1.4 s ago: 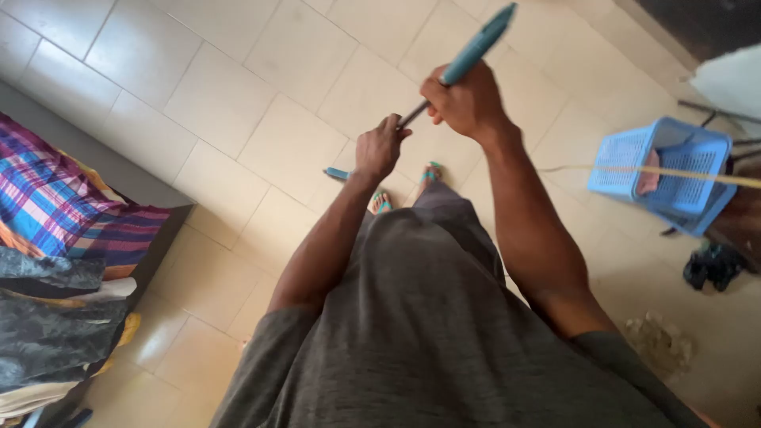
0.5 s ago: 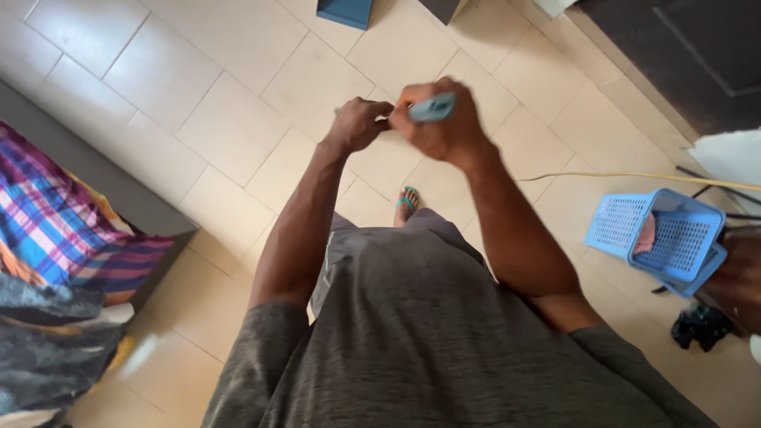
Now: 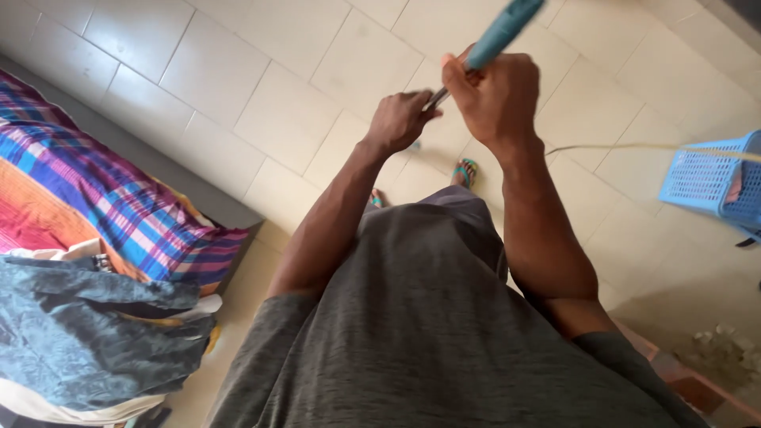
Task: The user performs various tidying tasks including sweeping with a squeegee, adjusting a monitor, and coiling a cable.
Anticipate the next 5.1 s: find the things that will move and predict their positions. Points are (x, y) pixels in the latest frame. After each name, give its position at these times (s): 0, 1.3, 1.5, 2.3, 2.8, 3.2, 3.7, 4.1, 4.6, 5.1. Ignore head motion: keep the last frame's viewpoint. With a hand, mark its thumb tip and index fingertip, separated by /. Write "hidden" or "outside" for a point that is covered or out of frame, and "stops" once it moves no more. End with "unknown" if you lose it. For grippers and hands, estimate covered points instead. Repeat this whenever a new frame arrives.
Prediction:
broom with teal grip and head: (438, 97) (307, 130) (288, 117) (273, 140) (271, 160) (304, 181) (373, 177) (436, 205) (437, 208) (461, 189)
left hand: (441, 111)/(428, 106) (320, 143)/(310, 142) (300, 115)/(294, 112) (292, 138)/(279, 134) (281, 170)/(273, 167) (320, 182)/(312, 173) (383, 179)/(381, 172) (426, 216)/(424, 207) (432, 216)/(425, 210) (440, 201)/(439, 196)
right hand: (446, 59)/(459, 78) (288, 98)/(301, 114) (273, 112)/(281, 116) (254, 136)/(266, 140) (248, 141)/(263, 154) (283, 167)/(295, 172) (372, 176)/(377, 183) (449, 190)/(451, 200) (453, 188)/(455, 198) (463, 178)/(465, 189)

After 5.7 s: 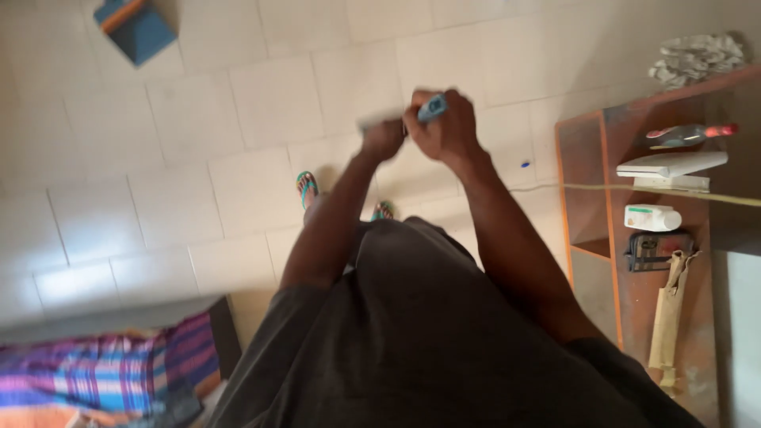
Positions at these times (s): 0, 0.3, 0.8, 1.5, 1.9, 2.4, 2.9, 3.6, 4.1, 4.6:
broom with teal grip and head: (419, 117) (439, 137) (485, 65) (521, 133) (552, 118) (616, 146) (631, 139) outside outside outside
left hand: (412, 125)/(408, 121) (439, 156)/(437, 143) (449, 61)/(451, 45) (477, 142)/(470, 133) (475, 118)/(477, 108) (488, 131)/(485, 111) (509, 158)/(501, 140) (538, 24)/(536, 5) outside outside
right hand: (408, 107)/(416, 113) (445, 88)/(458, 104) (483, 63)/(488, 62) (515, 99)/(523, 122) (507, 104)/(517, 114) (534, 117)/(547, 128) (551, 118)/(563, 132) outside outside outside

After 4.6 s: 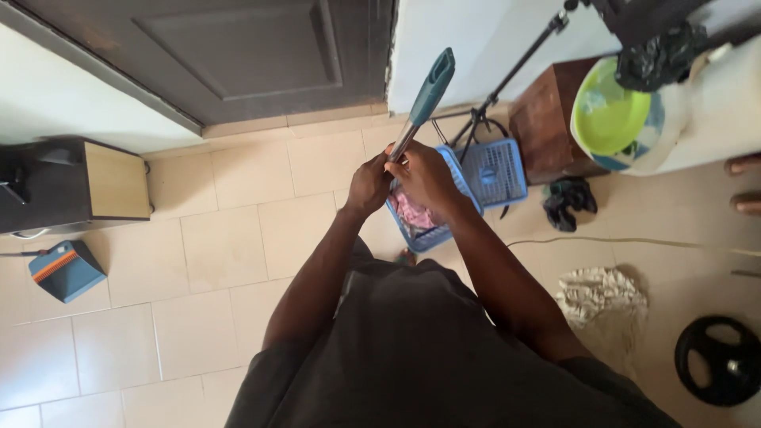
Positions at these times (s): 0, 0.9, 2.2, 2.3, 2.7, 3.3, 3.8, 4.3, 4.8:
broom with teal grip and head: (402, 143) (332, 71) (268, 130) stops
black LED panel light on tripod: (618, 14) (618, 14) (618, 14) (618, 14) (618, 14) (618, 14) (654, 65) (666, 13) outside
left hand: (391, 168)/(397, 153) (354, 126)/(352, 113) (369, 208)/(364, 196) (377, 210)/(371, 198) (417, 213)/(411, 200) (486, 183)/(483, 171) (494, 149)/(503, 139) (498, 135)/(503, 130) (507, 124)/(517, 113)
right hand: (386, 167)/(390, 151) (341, 102)/(347, 100) (386, 205)/(392, 198) (397, 210)/(403, 204) (453, 226)/(458, 222) (510, 196)/(522, 181) (499, 133)/(524, 129) (498, 131)/(514, 123) (522, 113)/(529, 108)

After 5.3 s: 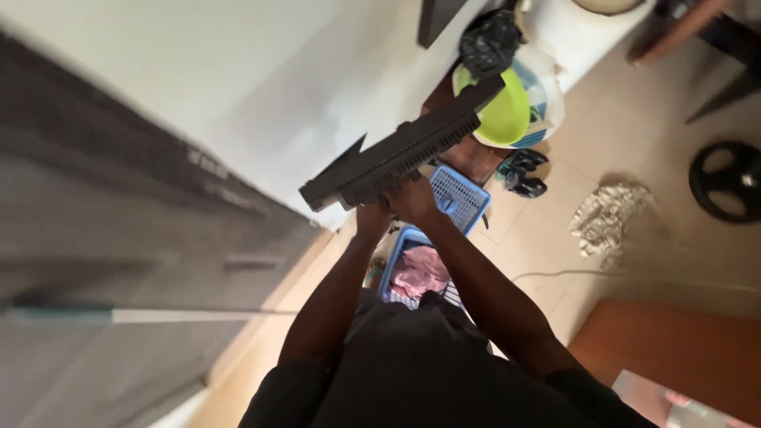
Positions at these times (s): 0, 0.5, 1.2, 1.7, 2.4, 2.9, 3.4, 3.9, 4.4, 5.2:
black LED panel light on tripod: (404, 149) (402, 132) (379, 135) (435, 164) (407, 363) outside outside outside outside outside
left hand: (389, 192)/(386, 182) (383, 176)/(379, 168) (382, 146)/(376, 135) (394, 160)/(388, 143) (355, 263)/(348, 254) (347, 354)/(345, 344) outside outside outside outside
right hand: (383, 186)/(384, 177) (379, 172)/(382, 164) (363, 144)/(380, 133) (374, 155)/(393, 145) (338, 275)/(340, 254) (340, 377)/(327, 365) outside outside outside outside

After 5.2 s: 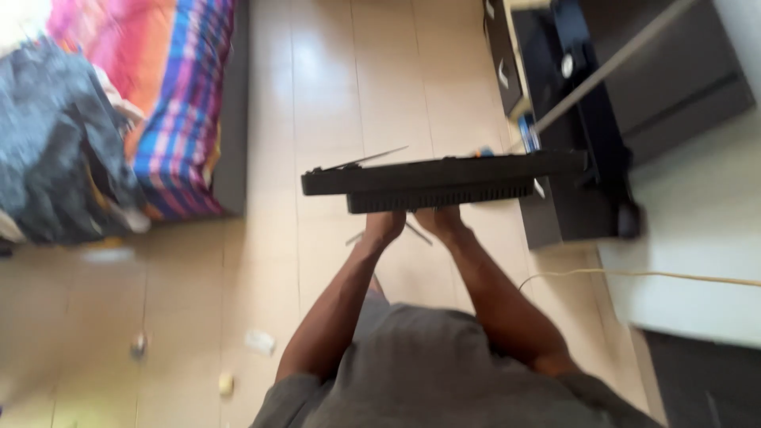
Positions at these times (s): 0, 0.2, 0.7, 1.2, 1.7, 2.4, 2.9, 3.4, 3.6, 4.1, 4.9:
black LED panel light on tripod: (440, 181) (422, 147) (455, 59) outside outside outside outside outside outside outside outside
left hand: (403, 198)/(410, 191) (394, 166)/(397, 158) (411, 97)/(414, 72) (421, 35)/(421, 22) outside outside outside outside outside outside outside
right hand: (407, 193)/(411, 193) (393, 156)/(402, 153) (392, 102)/(398, 89) (419, 24)/(418, 33) outside outside outside outside outside outside outside

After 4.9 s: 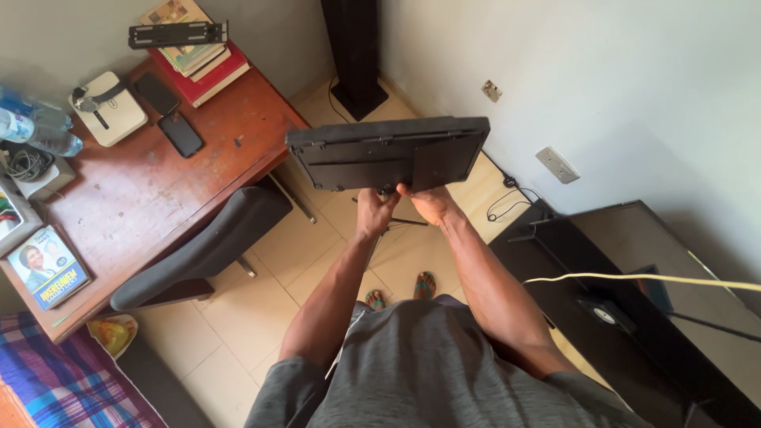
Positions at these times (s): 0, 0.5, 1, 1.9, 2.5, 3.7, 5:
black LED panel light on tripod: (388, 155) (381, 146) (384, 142) (387, 140) (395, 132) (384, 118) (384, 118)
left hand: (402, 193)/(390, 171) (373, 185)/(370, 166) (355, 176)/(355, 143) (359, 177)/(360, 143) (401, 171)/(397, 168) (374, 189)/(365, 165) (423, 309)/(425, 296)
right hand: (400, 190)/(402, 151) (431, 175)/(421, 145) (427, 175)/(423, 146) (429, 172)/(427, 144) (450, 181)/(447, 150) (426, 185)/(433, 162) (456, 357)/(460, 353)

